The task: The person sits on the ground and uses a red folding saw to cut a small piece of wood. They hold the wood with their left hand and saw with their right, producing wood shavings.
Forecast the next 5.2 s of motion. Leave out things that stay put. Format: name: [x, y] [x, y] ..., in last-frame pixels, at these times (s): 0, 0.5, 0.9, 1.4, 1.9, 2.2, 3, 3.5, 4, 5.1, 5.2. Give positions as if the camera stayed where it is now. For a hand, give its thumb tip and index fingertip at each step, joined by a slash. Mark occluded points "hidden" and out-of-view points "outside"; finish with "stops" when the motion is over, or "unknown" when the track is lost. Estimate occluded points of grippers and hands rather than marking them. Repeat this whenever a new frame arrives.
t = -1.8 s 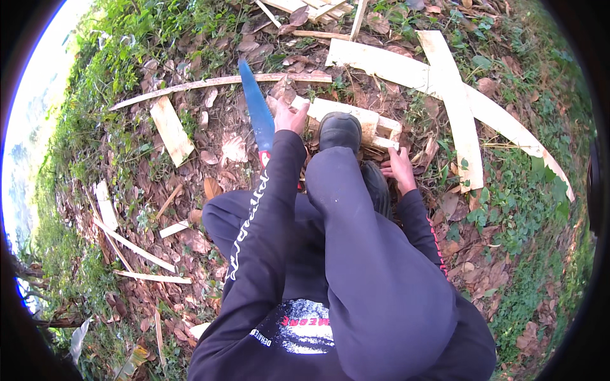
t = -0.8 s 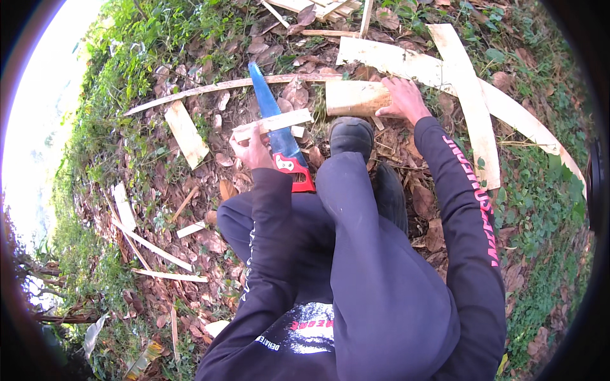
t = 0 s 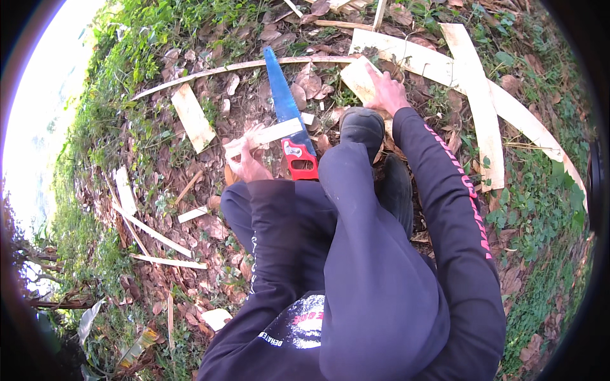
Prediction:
hand saw with blue blade and red handle: [287, 112] [287, 112] [287, 112] [287, 112] [287, 112] [287, 112] [287, 112] [287, 112] [287, 112] [273, 116] [275, 115]
short narrow wooden strip: [264, 137] [275, 134] [268, 135] [302, 105] [322, 116] [318, 114] [295, 106] stops
wide pale wooden block: [367, 86] [360, 92] [355, 84] [362, 79] [364, 90] [369, 88] [370, 88] [366, 86] [351, 79] stops
left hand: [240, 141]/[237, 141] [251, 139]/[250, 138] [245, 147]/[246, 146] [294, 104]/[291, 105] [335, 114]/[332, 114] [339, 115]/[335, 117] [335, 129]/[326, 124] [348, 137]/[339, 134] [332, 124]/[328, 122] [310, 166]/[289, 153] [310, 165]/[290, 152]
right hand: [367, 106]/[368, 64] [342, 85]/[357, 48] [338, 79]/[357, 46] [355, 67]/[384, 39] [356, 85]/[387, 57] [376, 74]/[396, 56] [387, 92]/[392, 91] [363, 84]/[372, 88] [366, 81]/[370, 85] [381, 119]/[378, 118] [381, 120]/[377, 118]

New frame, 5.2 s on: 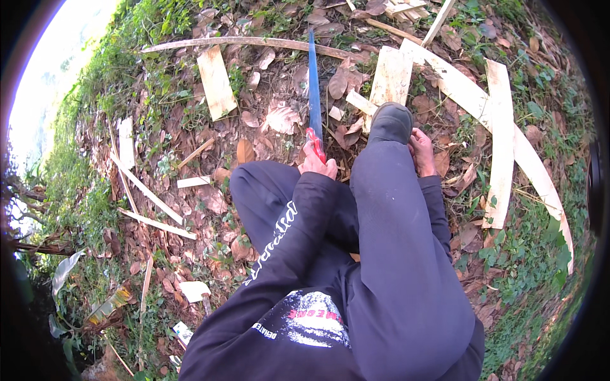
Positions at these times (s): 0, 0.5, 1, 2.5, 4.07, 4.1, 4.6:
hand saw with blue blade and red handle: [315, 103] [316, 109] [319, 106] [342, 98] [308, 107] [306, 108] [313, 101]
short narrow wooden strip: [363, 104] [363, 104] [359, 89] [370, 83] [355, 89] stops
left hand: [327, 159]/[311, 142] [325, 153]/[311, 145] [323, 152]/[308, 146] [335, 157]/[327, 142] [292, 150]/[293, 134] [285, 148]/[289, 136] [330, 165]/[321, 153]
right hand: [407, 133]/[404, 130] [422, 112]/[422, 107] [354, 97]/[358, 86] [372, 87]/[376, 76] [372, 99]/[374, 90] [371, 101]/[373, 88] [368, 105]/[371, 87]

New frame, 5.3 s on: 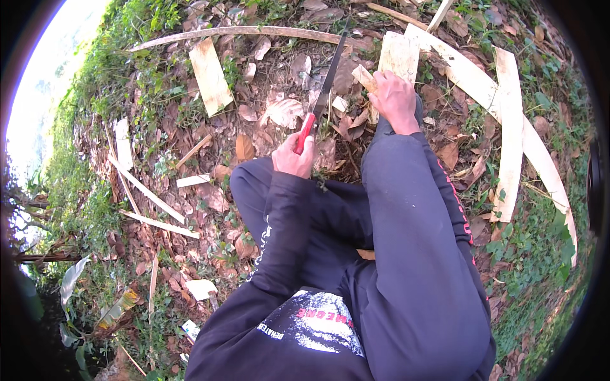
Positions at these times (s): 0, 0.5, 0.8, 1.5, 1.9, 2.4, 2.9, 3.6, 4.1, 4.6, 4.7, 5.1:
hand saw with blue blade and red handle: [323, 93] [278, 81] [343, 83] [358, 87] [354, 115] [361, 98] [353, 94] [348, 106] [359, 106] [366, 111] [369, 108] [374, 106]
short narrow wooden strip: [367, 80] [365, 81] [368, 81] [371, 84] [371, 83] [375, 81] [371, 81] [372, 83] [368, 76] [376, 77] stops
left hand: [310, 140]/[303, 135] [286, 144]/[295, 118] [336, 128]/[341, 116] [350, 128]/[349, 118] [348, 154]/[345, 140] [355, 150]/[349, 139] [348, 129]/[348, 123] [357, 161]/[339, 132] [357, 164]/[341, 139] [363, 164]/[349, 140] [362, 164]/[350, 143] [371, 159]/[361, 138]
right hand: [373, 94]/[378, 78] [370, 92]/[376, 79] [377, 87]/[381, 79] [384, 91]/[388, 88] [383, 87]/[390, 85] [383, 86]/[394, 85] [380, 84]/[394, 85] [383, 87]/[393, 86] [377, 90]/[382, 78] [381, 82]/[389, 73] stops

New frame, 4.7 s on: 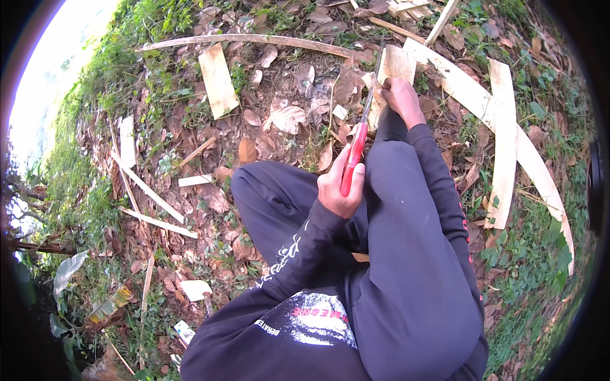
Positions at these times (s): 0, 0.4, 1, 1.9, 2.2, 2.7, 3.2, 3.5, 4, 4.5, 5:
hand saw with blue blade and red handle: [366, 114] [370, 112] [352, 140] [345, 153] [364, 109] [357, 124] [354, 131] [355, 100] [356, 103] [354, 119] [351, 137]
left hand: [358, 166]/[348, 146] [366, 161]/[358, 142] [338, 187]/[331, 169] [327, 202]/[321, 187] [352, 150]/[349, 145] [346, 175]/[339, 166] [345, 179]/[340, 169] [348, 136]/[344, 131] [348, 143]/[343, 136] [337, 165]/[337, 158] [338, 189]/[335, 179]
right hand: [381, 91]/[385, 88] [381, 90]/[385, 86] [381, 90]/[389, 86] [383, 103]/[392, 92] [387, 100]/[392, 96] [382, 102]/[391, 94] [380, 106]/[388, 92] stops

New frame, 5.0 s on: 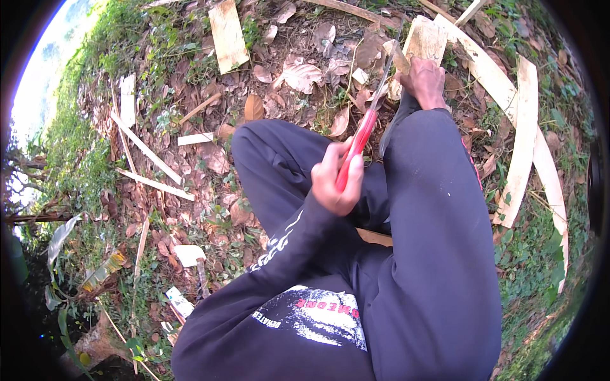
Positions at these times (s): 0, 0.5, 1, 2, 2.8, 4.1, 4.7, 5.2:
hand saw with blue blade and red handle: [376, 101] [373, 109] [381, 92] [397, 48] [387, 59] [392, 43] [383, 102] [377, 103]
short narrow wooden strip: [399, 59] [400, 58] [397, 59] [393, 50] [386, 55] [395, 58] [407, 59] [397, 58]
left hand: [355, 156]/[352, 144] [353, 164]/[351, 153] [364, 143]/[359, 131] [392, 87]/[384, 81] [375, 98]/[369, 94] [383, 72]/[376, 68] [364, 158]/[359, 140] [357, 154]/[354, 143]
right hand: [400, 74]/[415, 69] [400, 74]/[416, 69] [399, 75]/[413, 70] [398, 74]/[410, 69] [391, 72]/[401, 68] [395, 73]/[407, 67] [408, 73]/[422, 71] [399, 75]/[412, 72]

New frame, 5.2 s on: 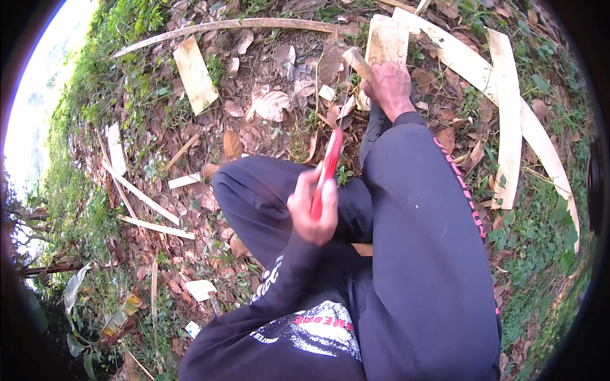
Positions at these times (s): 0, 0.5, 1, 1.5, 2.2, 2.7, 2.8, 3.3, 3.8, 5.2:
hand saw with blue blade and red handle: [340, 124] [343, 90] [348, 51] [343, 127] [342, 90] [340, 54] [344, 63] [341, 112] [333, 119] [347, 56]
left hand: [328, 180]/[325, 169] [334, 138]/[331, 132] [345, 93]/[339, 89] [344, 188]/[330, 172] [335, 139]/[330, 130] [341, 86]/[334, 85] [344, 104]/[337, 100] [336, 170]/[329, 158] [327, 166]/[323, 157] [344, 114]/[336, 108]

